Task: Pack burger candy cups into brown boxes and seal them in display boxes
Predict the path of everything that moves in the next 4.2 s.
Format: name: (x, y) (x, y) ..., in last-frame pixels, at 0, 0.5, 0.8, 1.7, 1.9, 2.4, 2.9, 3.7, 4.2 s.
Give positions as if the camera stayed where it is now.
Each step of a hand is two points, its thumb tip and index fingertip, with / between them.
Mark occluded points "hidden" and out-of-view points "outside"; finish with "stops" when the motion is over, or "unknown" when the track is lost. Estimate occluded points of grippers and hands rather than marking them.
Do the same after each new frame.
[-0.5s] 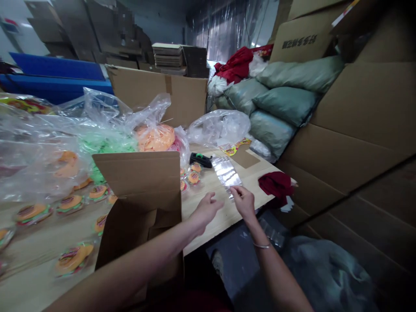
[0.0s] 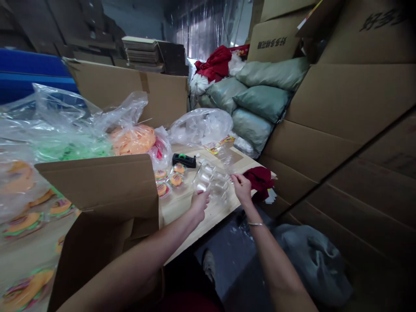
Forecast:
clear plastic tray: (213, 183) (212, 183) (208, 180) (212, 188) (215, 188) (204, 208) (206, 218) (184, 235) (138, 239)
left hand: (208, 191)/(206, 193) (213, 223)/(214, 216) (215, 231)/(211, 225) (209, 192)/(206, 195) (207, 192)/(202, 196) (196, 213)/(191, 218) (190, 202)/(183, 217) (174, 223)/(164, 239) (125, 274)/(121, 287)
right hand: (233, 176)/(230, 178) (239, 178)/(238, 176) (210, 198)/(210, 200) (217, 192)/(213, 197) (228, 188)/(222, 191) (216, 158)/(216, 161) (200, 211)/(199, 210) (218, 204)/(217, 194) (199, 204)/(206, 191)

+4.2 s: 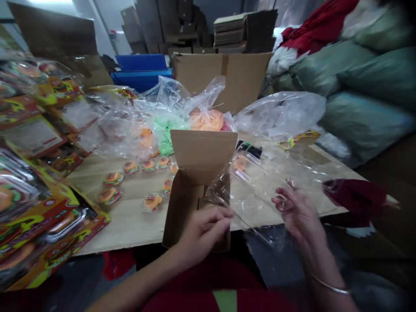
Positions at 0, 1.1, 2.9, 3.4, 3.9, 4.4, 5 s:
clear plastic tray: (250, 198) (203, 207) (195, 225) stops
burger candy cup: (153, 202) (153, 202) (143, 191) (193, 190) (190, 187) (192, 189) (190, 193)
burger candy cup: (240, 163) (240, 163) (258, 173) (207, 188) (201, 189) (207, 190) (209, 200)
left hand: (224, 218)/(219, 225) (217, 237)/(213, 200) (161, 192)/(146, 177) (191, 192)/(198, 188) (188, 188)/(197, 182) (191, 190)/(200, 187) (200, 212)/(204, 190)
right hand: (281, 192)/(283, 182) (213, 197)/(222, 180) (249, 176)/(254, 161) (212, 184)/(208, 181) (204, 184)/(201, 180) (211, 184)/(208, 182) (211, 197)/(208, 196)

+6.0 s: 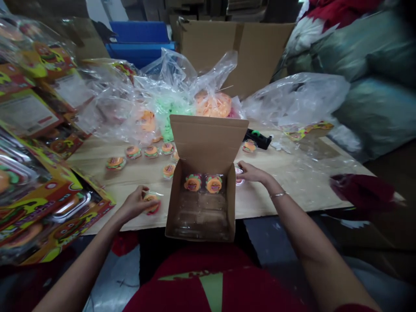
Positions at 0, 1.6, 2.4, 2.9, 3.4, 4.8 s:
burger candy cup: (151, 203) (192, 201) stops
burger candy cup: (240, 172) (212, 201) stops
burger candy cup: (116, 162) (116, 162) (133, 181) (146, 194) (135, 204) (190, 224)
burger candy cup: (250, 146) (251, 147) (252, 168) (250, 184) (265, 194) (211, 224)
left hand: (159, 198)/(151, 189) (190, 205)/(197, 191) (143, 174)/(135, 174) (154, 193)/(143, 187) (145, 207)/(133, 187) (192, 216)/(195, 204)
right hand: (234, 177)/(236, 170) (244, 155)/(243, 159) (249, 162)/(251, 159) (244, 185)/(248, 178) (264, 194)/(261, 178) (216, 228)/(214, 215)

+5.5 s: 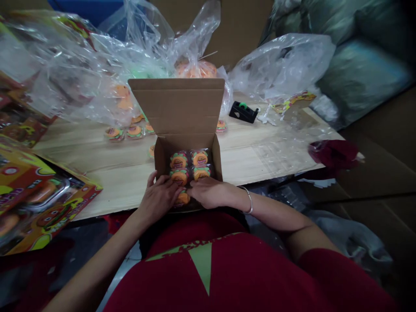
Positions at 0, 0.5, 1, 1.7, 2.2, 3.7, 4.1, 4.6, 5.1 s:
clear plastic tray cover: (278, 155) (283, 149) (246, 155) (190, 179) (183, 175) (186, 171) (185, 174) (181, 173) (181, 171)
left hand: (181, 189)/(179, 191) (179, 187)/(181, 186) (195, 178)/(195, 161) (171, 177)/(164, 163) (184, 178)/(175, 156) (200, 182)/(190, 157) (199, 181)/(191, 157) (187, 204)/(192, 191) (182, 202)/(186, 195)
right hand: (202, 198)/(193, 198) (256, 155)/(256, 151) (240, 181)/(233, 175) (225, 206)/(215, 206) (204, 198)/(199, 202) (193, 160)/(191, 152) (213, 198)/(201, 170) (204, 187)/(199, 166) (205, 194)/(198, 169)

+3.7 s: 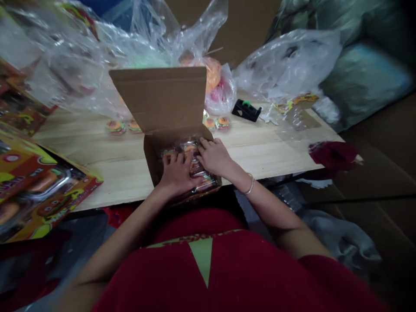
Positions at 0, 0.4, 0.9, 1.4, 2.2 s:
left hand: (202, 178)/(192, 153) (201, 178)/(194, 154) (189, 199)/(194, 187) (184, 198)/(188, 191) (197, 199)/(198, 173)
right hand: (195, 156)/(194, 148) (215, 194)/(203, 166) (206, 184)/(201, 162) (207, 190)/(201, 165) (200, 140)/(201, 149)

